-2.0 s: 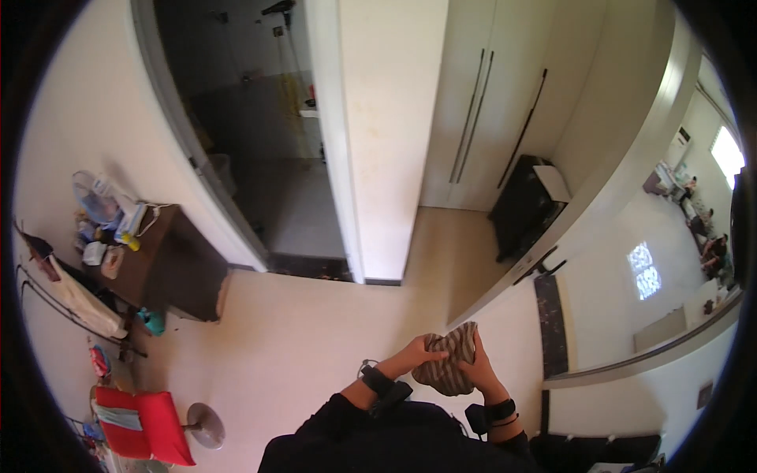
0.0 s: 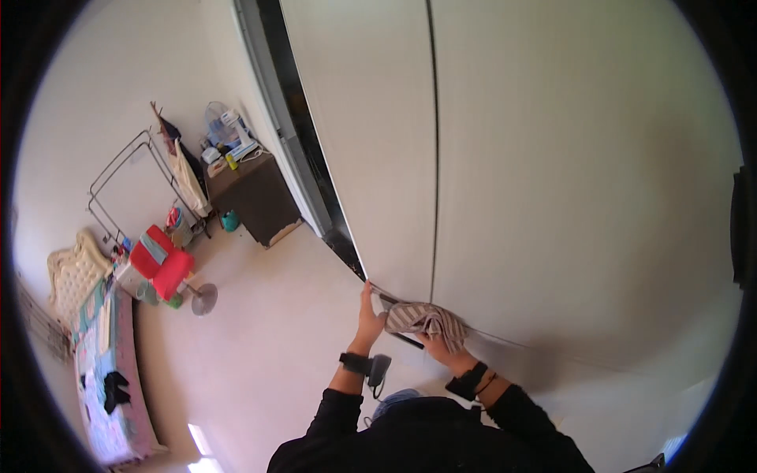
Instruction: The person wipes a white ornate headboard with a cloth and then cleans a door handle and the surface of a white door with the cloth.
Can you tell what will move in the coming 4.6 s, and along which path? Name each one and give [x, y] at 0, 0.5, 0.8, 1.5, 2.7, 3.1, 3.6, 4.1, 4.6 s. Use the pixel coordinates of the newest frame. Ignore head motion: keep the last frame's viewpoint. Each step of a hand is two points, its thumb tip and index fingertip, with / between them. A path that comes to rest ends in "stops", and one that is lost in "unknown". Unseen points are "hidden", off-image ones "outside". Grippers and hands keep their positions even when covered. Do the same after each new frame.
brown and beige striped cloth: [426, 320] [472, 370] [483, 374] [503, 447] outside outside hidden outside hidden
white door with black lever handle: [520, 225] [493, 233] [486, 220] [451, 331] outside [457, 470] [531, 415] stops
left hand: [389, 310]/[379, 286] [409, 338]/[407, 335] [390, 356]/[391, 353] [402, 454]/[397, 449] outside outside outside outside unknown
right hand: [416, 332]/[420, 315] [486, 362]/[482, 349] [495, 366]/[487, 354] [506, 439]/[493, 429] outside outside unknown

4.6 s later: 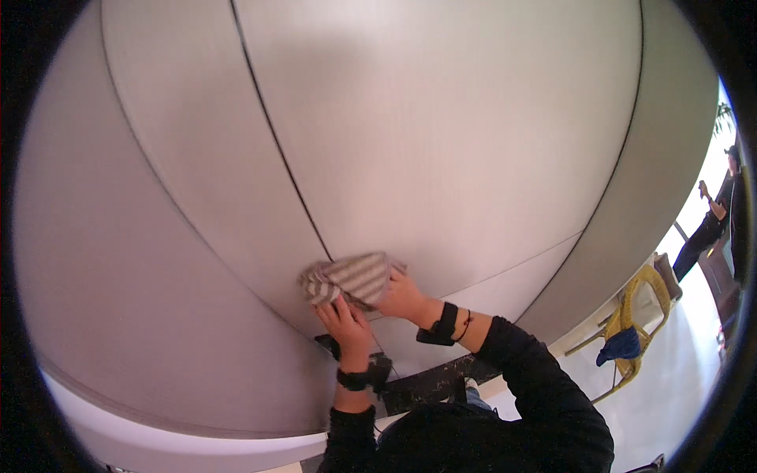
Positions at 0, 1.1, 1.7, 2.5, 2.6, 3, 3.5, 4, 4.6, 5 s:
brown and beige striped cloth: [351, 279] [538, 128] [517, 166] [551, 176] [559, 145] [557, 218] [573, 159] [613, 118] [522, 272] [483, 327]
left hand: [351, 303]/[333, 288] [538, 172]/[543, 157] [511, 202]/[513, 182] [550, 207]/[551, 187] [561, 184]/[559, 162] [558, 246]/[558, 228] [534, 254]/[542, 237] [528, 268]/[532, 264] [520, 287]/[511, 280] [481, 325]/[468, 326]
right hand: [369, 297]/[355, 286] [537, 164]/[543, 138] [522, 193]/[531, 162] [550, 202]/[555, 176] [561, 177]/[568, 149] [551, 245]/[556, 221] [563, 197]/[563, 160] [610, 139]/[611, 106] [518, 288]/[516, 275] [483, 334]/[475, 311]

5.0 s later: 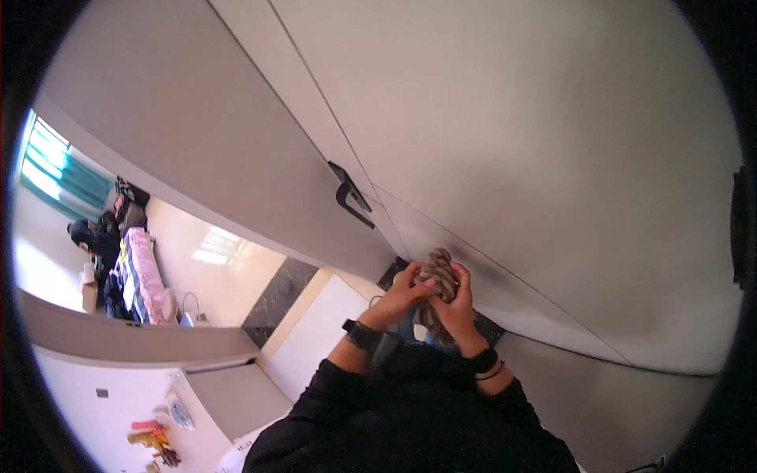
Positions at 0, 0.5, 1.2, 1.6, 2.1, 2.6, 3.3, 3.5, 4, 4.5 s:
brown and beige striped cloth: [438, 284] [362, 228] [376, 220] [361, 183] [365, 188] [365, 209] [373, 220] [386, 240] [374, 234] [381, 224]
left hand: [433, 279]/[433, 268] [356, 224]/[353, 210] [370, 211]/[369, 193] [366, 193]/[358, 175] [366, 196]/[366, 181] [367, 219]/[363, 203] [370, 225]/[368, 217] [376, 258]/[374, 255] [364, 228]/[371, 227] [358, 216]/[367, 211]
right hand: [428, 289]/[452, 263] [373, 253]/[388, 225] [387, 228]/[391, 218] [373, 207]/[366, 185] [376, 219]/[372, 193] [377, 238]/[370, 212] [385, 236]/[374, 220] [389, 251]/[378, 242] [396, 258]/[391, 241] [406, 258]/[409, 244]

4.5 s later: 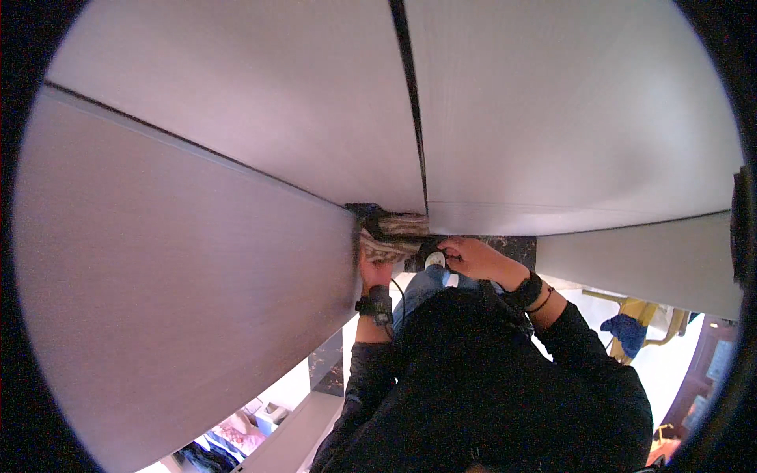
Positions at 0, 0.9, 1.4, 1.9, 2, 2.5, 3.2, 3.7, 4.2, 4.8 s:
brown and beige striped cloth: [393, 239] [402, 249] [395, 244] [395, 243] [395, 243] [432, 243] [422, 222] [357, 196] [364, 189] [353, 171]
left hand: [359, 244]/[363, 231] [363, 253]/[381, 238] [375, 243]/[385, 231] [382, 227]/[383, 222] [378, 228]/[382, 224] [416, 236]/[428, 229] [417, 225]/[419, 216] [385, 179]/[346, 190] [385, 171]/[353, 175] [381, 159]/[346, 160]
right hand: [450, 261]/[441, 244] [422, 276]/[416, 268] [417, 254]/[412, 265] [411, 256]/[401, 265] [412, 255]/[402, 263] [454, 245]/[442, 252] [438, 214]/[435, 212] [422, 208]/[407, 168] [432, 201]/[413, 176] [428, 169]/[425, 159]

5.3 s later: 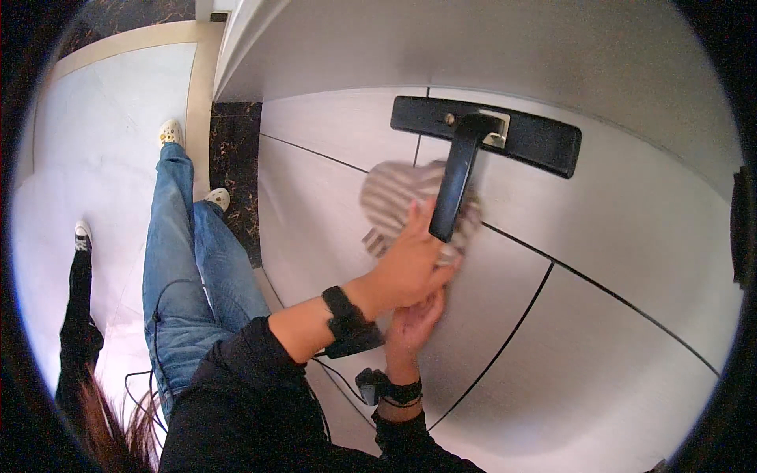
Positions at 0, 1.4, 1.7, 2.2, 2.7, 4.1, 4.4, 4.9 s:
brown and beige striped cloth: [416, 208] [418, 195] [424, 219] [418, 218] [368, 268] [425, 281] [467, 288] [500, 287]
left hand: [451, 264]/[453, 211] [458, 269]/[457, 217] [460, 287]/[461, 240] [449, 285]/[451, 245] [366, 284]/[383, 270] [459, 316]/[451, 259] [497, 326]/[494, 268] [528, 323]/[519, 253]
right hand: [403, 300]/[438, 280] [405, 306]/[435, 283] [406, 322]/[422, 302] [396, 329]/[425, 309] [351, 324]/[394, 297] [411, 330]/[440, 312] [437, 352]/[479, 345] [459, 357]/[507, 352]

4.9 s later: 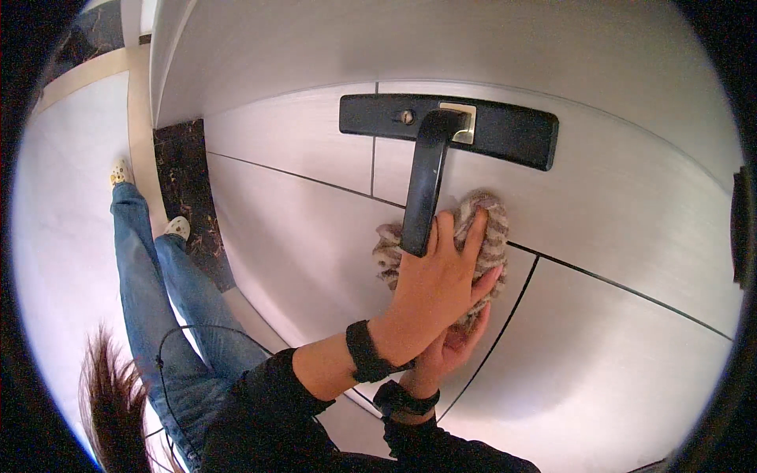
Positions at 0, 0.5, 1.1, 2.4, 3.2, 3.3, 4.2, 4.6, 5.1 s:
brown and beige striped cloth: [461, 248] [470, 252] [432, 250] [473, 255] [484, 251] [493, 228] [477, 251] [488, 233] [367, 260]
left hand: [494, 273]/[471, 215] [484, 272]/[459, 215] [444, 251]/[412, 207] [484, 280]/[453, 224] [501, 270]/[468, 211] [510, 258]/[474, 196] [486, 273]/[455, 220] [500, 257]/[464, 202] [373, 265]/[349, 224]
right hand: [441, 318]/[483, 304] [440, 314]/[481, 298] [421, 308]/[446, 282] [451, 324]/[483, 302] [467, 322]/[496, 298] [474, 312]/[498, 288] [460, 320]/[486, 298] [468, 310]/[498, 285] [363, 312]/[377, 283]

